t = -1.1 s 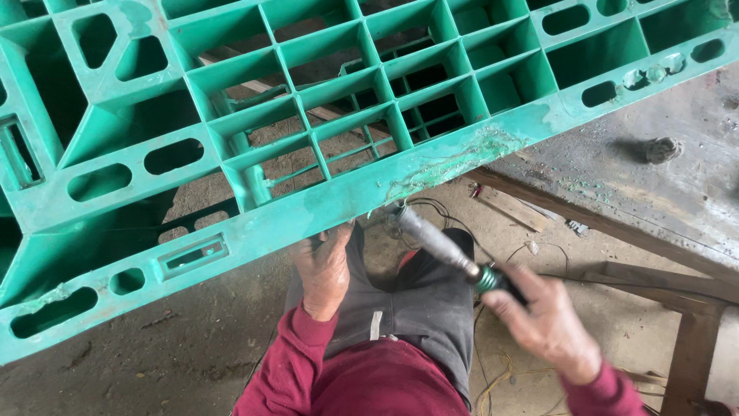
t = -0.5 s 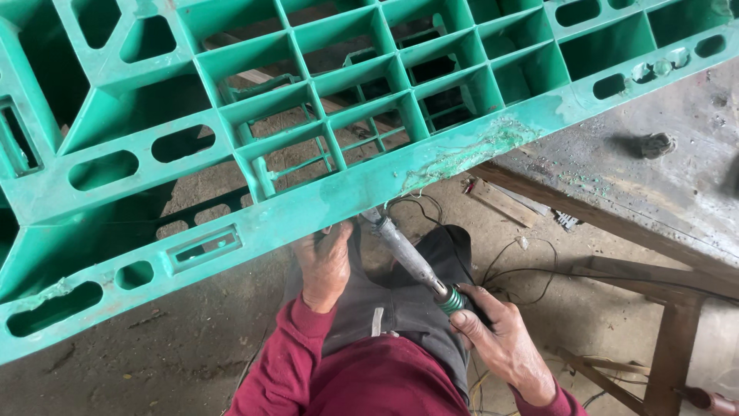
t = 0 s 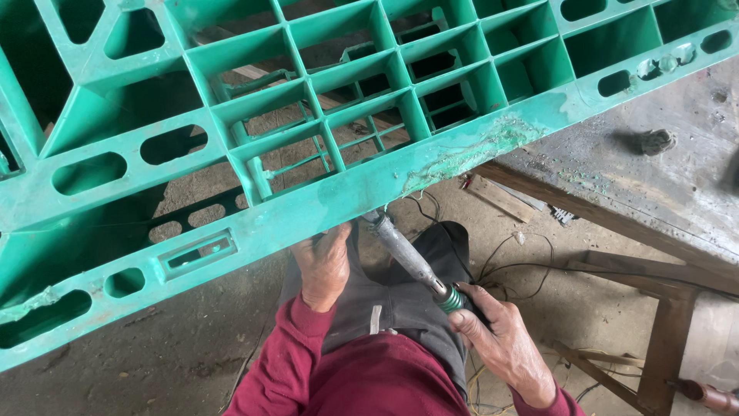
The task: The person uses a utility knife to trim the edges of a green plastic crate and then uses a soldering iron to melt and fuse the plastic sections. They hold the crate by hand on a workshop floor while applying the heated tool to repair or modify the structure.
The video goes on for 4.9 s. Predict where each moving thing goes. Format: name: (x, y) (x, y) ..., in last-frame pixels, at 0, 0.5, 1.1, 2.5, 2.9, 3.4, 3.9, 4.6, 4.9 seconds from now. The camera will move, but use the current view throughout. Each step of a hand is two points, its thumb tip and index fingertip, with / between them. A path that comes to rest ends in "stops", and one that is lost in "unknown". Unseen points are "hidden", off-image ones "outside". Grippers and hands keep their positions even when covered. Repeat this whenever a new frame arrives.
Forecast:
green plastic pallet crate: (305, 76) (297, 78) (287, 76) (293, 67) (291, 65) (303, 49) (302, 28) (308, 23) (304, 30)
soldering iron with green handle: (424, 273) (420, 274) (417, 275) (413, 275) (396, 276) (395, 270) (377, 267) (381, 268) (382, 274)
left hand: (343, 221)/(347, 213) (341, 219)/(348, 220) (343, 216)/(339, 216) (314, 196)/(340, 185) (335, 177)/(362, 170) (368, 180)/(378, 174) (384, 172)/(382, 164) (387, 172)/(382, 163) (345, 188)/(349, 191)
right hand: (452, 312)/(452, 290) (446, 316)/(448, 291) (444, 314)/(443, 291) (435, 319)/(437, 298) (412, 324)/(415, 304) (407, 321)/(408, 303) (383, 321)/(381, 308) (390, 320)/(389, 304) (389, 325)/(389, 309)

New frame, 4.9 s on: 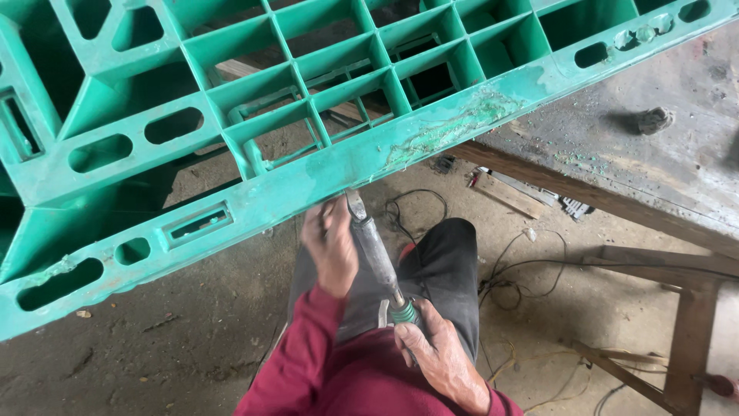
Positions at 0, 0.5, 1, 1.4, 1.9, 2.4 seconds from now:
green plastic pallet crate: (290, 61) (287, 81) (278, 83) (293, 83) (283, 74) (283, 74)
left hand: (342, 199)/(346, 201) (362, 214)/(372, 188) (375, 193)/(362, 170) (379, 192)/(367, 173) (313, 255)/(311, 243) (311, 233)/(313, 224)
right hand: (399, 324)/(398, 311) (398, 328)/(402, 326) (396, 328)/(397, 325) (397, 328)/(399, 327) (395, 320)/(399, 321) (400, 323)/(398, 320)

